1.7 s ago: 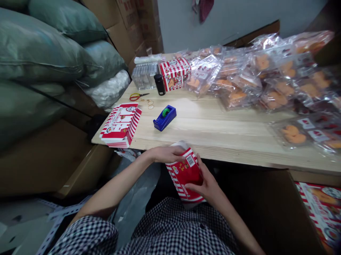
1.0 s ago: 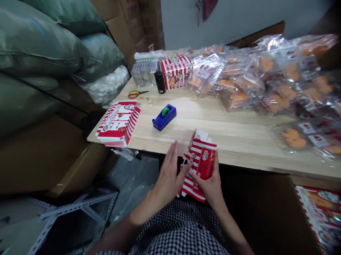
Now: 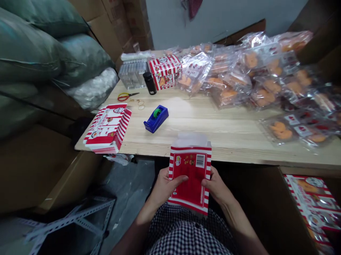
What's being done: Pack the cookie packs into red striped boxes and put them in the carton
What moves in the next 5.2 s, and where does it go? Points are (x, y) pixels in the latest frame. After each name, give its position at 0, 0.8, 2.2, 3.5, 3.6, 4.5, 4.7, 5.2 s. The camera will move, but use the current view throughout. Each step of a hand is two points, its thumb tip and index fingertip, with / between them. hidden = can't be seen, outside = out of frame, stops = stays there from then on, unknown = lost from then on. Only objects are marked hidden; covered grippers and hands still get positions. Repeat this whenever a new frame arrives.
red striped box: (189, 176) (189, 183) (187, 184) (188, 188) (188, 189) stops
left hand: (187, 177)/(187, 173) (176, 166)/(174, 156) (176, 158)/(175, 153) (177, 161)/(185, 164) (180, 163)/(186, 163) (183, 166)/(189, 160) (183, 175)/(189, 163) (182, 176)/(187, 163)
right hand: (202, 182)/(194, 165) (193, 183)/(194, 173) (203, 162)/(206, 148) (205, 163)/(205, 170) (201, 164)/(202, 165) (199, 163)/(193, 160) (202, 170)/(194, 162) (200, 174)/(194, 167)

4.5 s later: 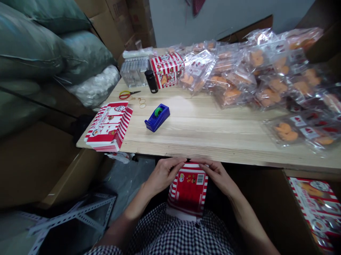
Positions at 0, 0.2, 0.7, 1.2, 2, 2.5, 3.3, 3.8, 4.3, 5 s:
red striped box: (188, 190) (188, 193) (189, 193) (190, 176) (196, 185) (198, 185) (197, 173) (205, 187) (191, 145) (189, 135)
clear cookie pack: (295, 127) (295, 127) (295, 127) (295, 127) (295, 127) (295, 127) (295, 127) (295, 127) (295, 127) (307, 126)
left hand: (183, 166)/(190, 161) (183, 175)/(190, 163) (182, 177)/(187, 164) (180, 171)/(186, 163) (152, 117)/(151, 121) (146, 128)/(146, 130) (196, 172)/(181, 149) (195, 173)/(201, 165) (183, 139)/(185, 131) (173, 134)/(171, 123)
right hand: (200, 164)/(194, 160) (202, 171)/(194, 163) (200, 175)/(194, 168) (211, 167)/(208, 158) (209, 172)/(204, 167) (214, 175)/(212, 168) (207, 189)/(199, 186) (210, 178)/(210, 176) (234, 136)/(239, 127) (277, 117)/(279, 114)

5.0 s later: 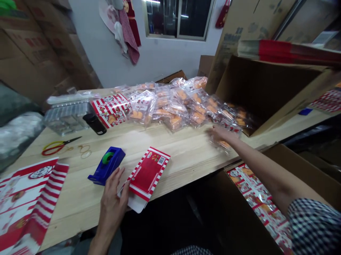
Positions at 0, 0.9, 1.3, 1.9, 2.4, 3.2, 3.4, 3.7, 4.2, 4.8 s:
red striped box: (148, 175) (129, 181) (143, 179) (154, 182) (154, 185) (141, 205) (143, 207) (149, 196) (155, 244) (149, 252)
clear cookie pack: (222, 135) (151, 222) (68, 240) (89, 243) (100, 227) (122, 201) (128, 194) (138, 182) (149, 225) (145, 242)
left hand: (129, 182)/(125, 168) (133, 221)/(141, 206) outside (86, 248)/(89, 239) (106, 222)/(109, 213) (112, 216)/(120, 201) (124, 221)/(127, 196) (133, 212)/(132, 188) (134, 232)/(145, 222) (134, 236)/(141, 220)
right hand: (207, 132)/(208, 130) (163, 186)/(157, 181) (158, 185)/(134, 167) (160, 197)/(143, 171) (162, 201)/(141, 175) (149, 221)/(142, 182) (147, 222)/(155, 178) (149, 212)/(176, 168) (167, 220)/(164, 201) (165, 217)/(157, 211)

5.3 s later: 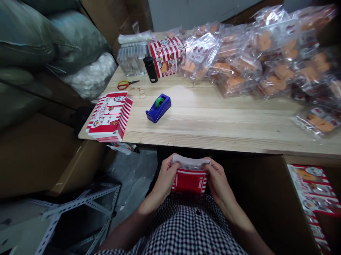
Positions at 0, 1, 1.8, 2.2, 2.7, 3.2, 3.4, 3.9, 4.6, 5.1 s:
left hand: (182, 165)/(184, 164) (179, 162)/(182, 158) (179, 162)/(185, 159) (184, 160)/(190, 154) (185, 157)/(190, 155) (184, 163)/(191, 156) (183, 170)/(192, 158) (188, 172)/(196, 161) (200, 162)/(204, 161) (196, 170)/(205, 164)
right hand: (201, 166)/(201, 164) (203, 163)/(201, 158) (202, 164)/(196, 163) (200, 161)/(196, 157) (197, 158)/(193, 157) (198, 161)/(193, 161) (202, 166)/(192, 159) (202, 172)/(196, 156) (200, 169)/(199, 148) (205, 170)/(198, 156)

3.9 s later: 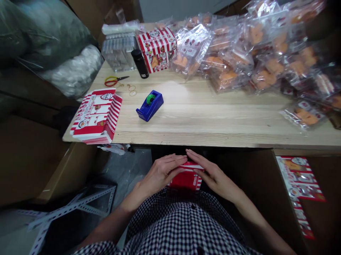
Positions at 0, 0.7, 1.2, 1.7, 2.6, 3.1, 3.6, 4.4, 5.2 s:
red striped box: (185, 178) (185, 173) (184, 178) (180, 175) (183, 179) (184, 178) (180, 169) (178, 172) (191, 168)
left hand: (182, 172)/(190, 160) (193, 161)/(198, 159) (190, 169)/(198, 163) (174, 166)/(180, 156) (142, 106)/(141, 111) (138, 111)/(140, 115) (150, 132)/(153, 131) (178, 159)/(162, 143) (183, 178)/(189, 165)
right hand: (196, 171)/(189, 155) (193, 167)/(192, 147) (198, 168)/(191, 155) (187, 166)/(179, 156) (190, 167)/(181, 162) (192, 165)/(184, 160) (196, 164)/(189, 158) (189, 170)/(179, 160) (209, 163)/(212, 148)

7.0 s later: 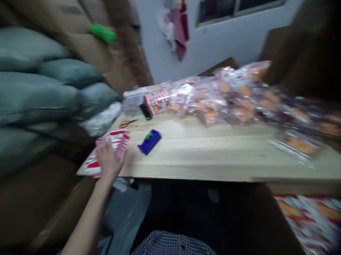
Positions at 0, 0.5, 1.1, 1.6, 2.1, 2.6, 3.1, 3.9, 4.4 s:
red striped box: (107, 152) (103, 154) (117, 139) (168, 186) (160, 207) (163, 191) (168, 180) (172, 197) (169, 210)
left hand: (127, 150)/(112, 140) (111, 154)/(109, 154) (108, 174)/(110, 156) (156, 178)/(152, 163) (155, 199)/(160, 193) (168, 176)/(170, 183) (173, 202)/(164, 178) (166, 198)/(171, 194) (156, 192)/(158, 182)

